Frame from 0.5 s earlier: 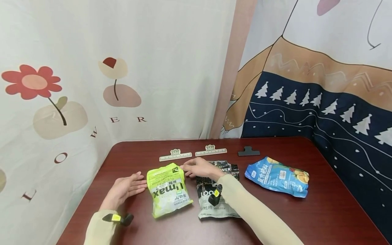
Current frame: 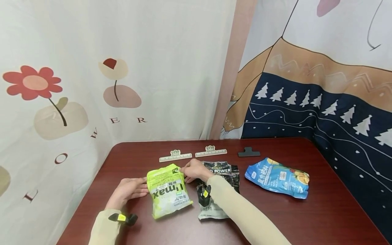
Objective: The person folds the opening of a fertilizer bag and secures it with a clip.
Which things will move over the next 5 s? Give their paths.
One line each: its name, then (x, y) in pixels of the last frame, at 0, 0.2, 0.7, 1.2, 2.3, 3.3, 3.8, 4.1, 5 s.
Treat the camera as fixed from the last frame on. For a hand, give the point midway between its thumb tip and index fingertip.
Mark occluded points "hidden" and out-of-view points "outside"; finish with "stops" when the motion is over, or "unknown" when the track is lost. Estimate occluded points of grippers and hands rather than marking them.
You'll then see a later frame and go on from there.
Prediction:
lime green fertilizer bag: (168, 191) (169, 191) (169, 191) (169, 191) (170, 185) (169, 175) (169, 170) stops
left hand: (141, 181) (142, 182) (143, 182) (143, 180) (145, 170) (145, 162) (142, 162) (141, 165) (140, 165)
right hand: (175, 172) (176, 174) (176, 176) (175, 174) (180, 170) (181, 166) stops

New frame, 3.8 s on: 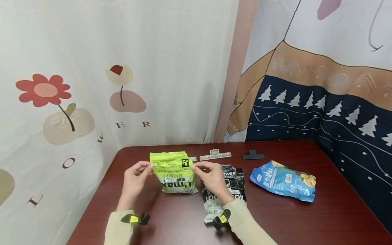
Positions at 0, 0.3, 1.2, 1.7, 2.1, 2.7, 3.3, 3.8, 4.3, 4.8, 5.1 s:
lime green fertilizer bag: (174, 173) (173, 173) (174, 174) (174, 174) (174, 174) (176, 176) (176, 180) stops
left hand: (147, 166) (146, 168) (146, 169) (147, 169) (148, 169) (150, 171) (150, 171) (150, 171) (152, 170) (161, 170) (165, 172)
right hand: (186, 167) (185, 170) (185, 167) (183, 168) (182, 169) (181, 170) (181, 172) (181, 171) (179, 171) (175, 170) (168, 171)

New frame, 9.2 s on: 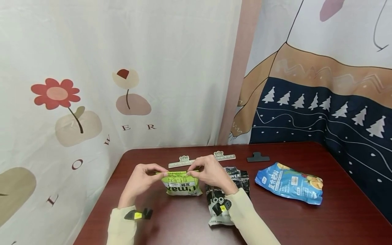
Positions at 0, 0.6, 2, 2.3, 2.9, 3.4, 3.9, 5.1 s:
right hand: (182, 174) (182, 174) (187, 173) (188, 167) (186, 162) (183, 159) (179, 160) (179, 159)

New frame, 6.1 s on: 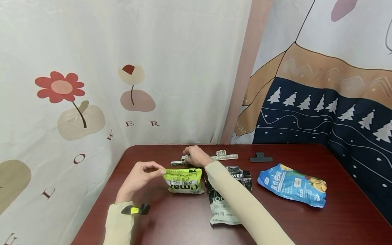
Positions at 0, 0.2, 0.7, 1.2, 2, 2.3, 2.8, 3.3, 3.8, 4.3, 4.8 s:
white crown-shaped bag clip: (186, 161) (186, 162) (186, 163) (186, 162) (189, 158) (190, 156) (192, 154) (193, 155) (190, 156) (186, 161) (184, 165)
right hand: (177, 159) (177, 160) (177, 161) (179, 160) (184, 156) (185, 155) (189, 152) (190, 153) (188, 155) (184, 159) (180, 164)

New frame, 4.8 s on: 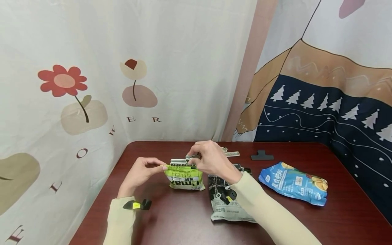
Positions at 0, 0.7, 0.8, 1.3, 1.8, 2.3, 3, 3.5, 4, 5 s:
white crown-shaped bag clip: (187, 162) (184, 164) (184, 165) stops
right hand: (182, 161) (178, 164) (178, 164) (176, 165) (173, 166) (172, 166) (170, 166) (170, 166) (171, 167) (194, 172)

